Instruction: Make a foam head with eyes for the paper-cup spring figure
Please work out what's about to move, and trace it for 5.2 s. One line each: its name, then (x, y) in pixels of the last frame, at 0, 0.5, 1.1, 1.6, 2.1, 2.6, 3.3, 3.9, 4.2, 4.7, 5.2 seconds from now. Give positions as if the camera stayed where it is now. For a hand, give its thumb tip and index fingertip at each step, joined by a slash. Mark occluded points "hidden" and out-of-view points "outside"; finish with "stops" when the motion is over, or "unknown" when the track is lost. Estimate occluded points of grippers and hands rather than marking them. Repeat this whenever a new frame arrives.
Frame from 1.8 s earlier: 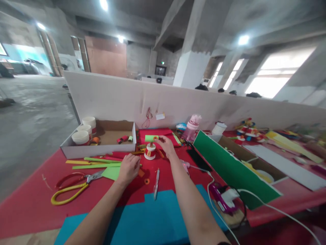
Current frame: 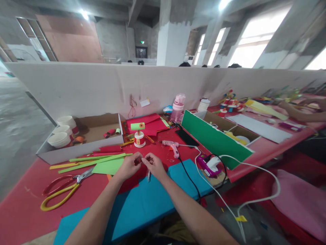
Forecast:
orange foam eye ring: (141, 160) (142, 160) (142, 160) (143, 157) (140, 155) stops
pink hot glue gun: (173, 146) (173, 146) (173, 146) (173, 145) (176, 139) (159, 148) stops
left hand: (140, 163)/(142, 163) (142, 160)/(142, 161) (142, 159)/(141, 161) (139, 158)/(142, 159) (136, 156)/(140, 156) stops
right hand: (143, 159)/(145, 161) (143, 159)/(145, 161) (144, 159)/(145, 162) (173, 148)/(175, 147) (176, 147)/(178, 143) (159, 152)/(160, 152) (159, 155)/(158, 155) (159, 154)/(158, 154) (159, 155)/(158, 154) (158, 155)/(158, 155) (159, 154)/(160, 156)

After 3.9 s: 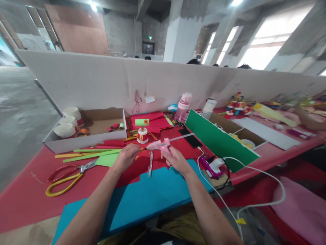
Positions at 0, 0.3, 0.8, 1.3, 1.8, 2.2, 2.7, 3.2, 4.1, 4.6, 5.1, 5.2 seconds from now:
orange foam eye ring: (143, 149) (142, 149) (142, 149) (142, 149) (142, 148) (140, 147) (139, 145) (133, 125) (138, 123) (138, 124) (140, 122) (140, 122)
pink hot glue gun: (161, 146) (161, 146) (161, 146) (162, 146) (164, 146) (170, 144) (173, 141) (176, 144) stops
left hand: (138, 151)/(142, 152) (139, 151)/(142, 152) (138, 151)/(142, 151) (139, 151)/(142, 152) (138, 150)/(140, 150) (136, 148)/(138, 147) (135, 146)/(137, 146) (131, 124)/(131, 126) (137, 122)/(135, 123) (137, 122)/(135, 123) (134, 122)/(132, 122) (137, 124)/(134, 123)
right hand: (162, 151)/(162, 151) (162, 151)/(161, 151) (162, 151)/(162, 152) (163, 151)/(163, 153) (163, 151)/(164, 153) (169, 147)/(169, 152) (172, 139)/(175, 139) unknown

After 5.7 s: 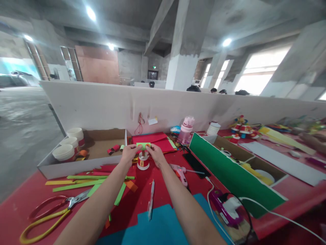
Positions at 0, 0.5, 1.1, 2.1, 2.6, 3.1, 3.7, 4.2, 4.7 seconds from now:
left hand: (144, 145)/(140, 150) (137, 158)/(135, 164) (128, 173)/(129, 174) (148, 184)/(152, 186) (142, 180)/(144, 181) (148, 185)/(146, 185) (148, 181)/(144, 183) (147, 181)/(147, 182) (145, 180)/(145, 183)
right hand: (145, 147)/(146, 148) (162, 159)/(158, 165) (169, 164)/(160, 173) (172, 160)/(163, 168) (167, 160)/(163, 170) (165, 163)/(160, 173) (163, 164)/(158, 174) (161, 163)/(156, 175) (159, 164)/(155, 175)

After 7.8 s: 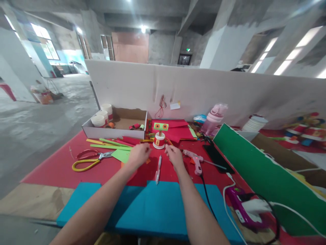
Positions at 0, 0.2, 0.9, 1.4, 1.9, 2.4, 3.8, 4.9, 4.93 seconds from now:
white pen: (159, 169) (159, 170) (158, 157) (154, 154) (154, 153) (145, 152) (158, 144) (139, 147) (139, 147)
left hand: (149, 149)/(148, 152) (127, 135)/(127, 138) (141, 161)/(147, 162) (135, 153)/(138, 156) (141, 153)/(147, 146) (126, 153)/(133, 150) (148, 120)/(150, 123) (151, 157)/(155, 157) (151, 157)/(155, 157)
right hand: (165, 145)/(167, 154) (157, 157)/(164, 162) (160, 160)/(162, 159) (158, 158)/(158, 158) (158, 156)/(158, 157) (149, 155)/(149, 153) (154, 150)/(155, 156) (157, 138)/(162, 135) (157, 137)/(163, 135)

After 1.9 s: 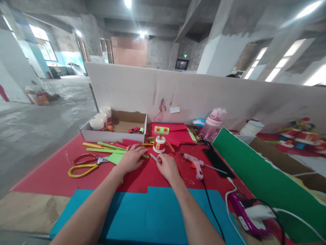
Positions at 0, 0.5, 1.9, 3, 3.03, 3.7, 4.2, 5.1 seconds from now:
paper-cup figure with green foam head: (160, 140) (160, 140) (160, 140) (162, 139) (162, 139) (179, 123) (184, 130) (164, 143)
orange foam eye ring: (158, 130) (158, 130) (158, 130) (160, 129) (159, 129) (182, 112) (186, 119) (160, 136)
white pen: (155, 159) (147, 157) (160, 149) (142, 153) stops
yellow-and-black coiled spring: hidden hidden hidden hidden hidden (156, 140) (167, 143) (143, 145)
left hand: (141, 158)/(147, 150) (125, 157)/(132, 155) (148, 123)/(150, 126) (152, 162)/(156, 162) (152, 162)/(156, 162) (152, 162)/(153, 165) (163, 145)/(165, 144) (144, 147)/(142, 146)
right hand: (158, 161)/(158, 161) (149, 159)/(149, 158) (154, 155)/(155, 161) (157, 142)/(162, 139) (157, 141)/(163, 138) (172, 126)/(178, 123) (178, 132)/(184, 129) (161, 147)/(164, 143)

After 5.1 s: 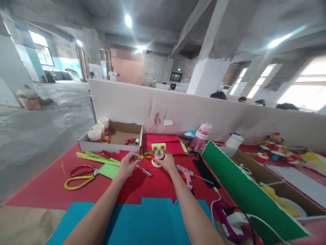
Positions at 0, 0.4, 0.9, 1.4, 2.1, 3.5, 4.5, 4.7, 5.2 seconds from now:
yellow-and-black coiled spring: (140, 158) (141, 158) (142, 159) (144, 161) (148, 165) (147, 166) (150, 160) (149, 160) (150, 163)
left hand: (140, 159)/(139, 158) (138, 160)/(140, 158) (139, 161)/(141, 159) (141, 163)/(144, 161) (145, 168)/(147, 168) (145, 167)/(147, 167) (149, 165)/(145, 164) stops
right hand: (155, 158)/(159, 155) (155, 158)/(159, 153) (156, 158)/(161, 150) (150, 162)/(152, 156) (149, 168)/(148, 168) (147, 166)/(147, 166) (155, 161)/(154, 164) (154, 162)/(153, 162) (153, 163)/(152, 165)

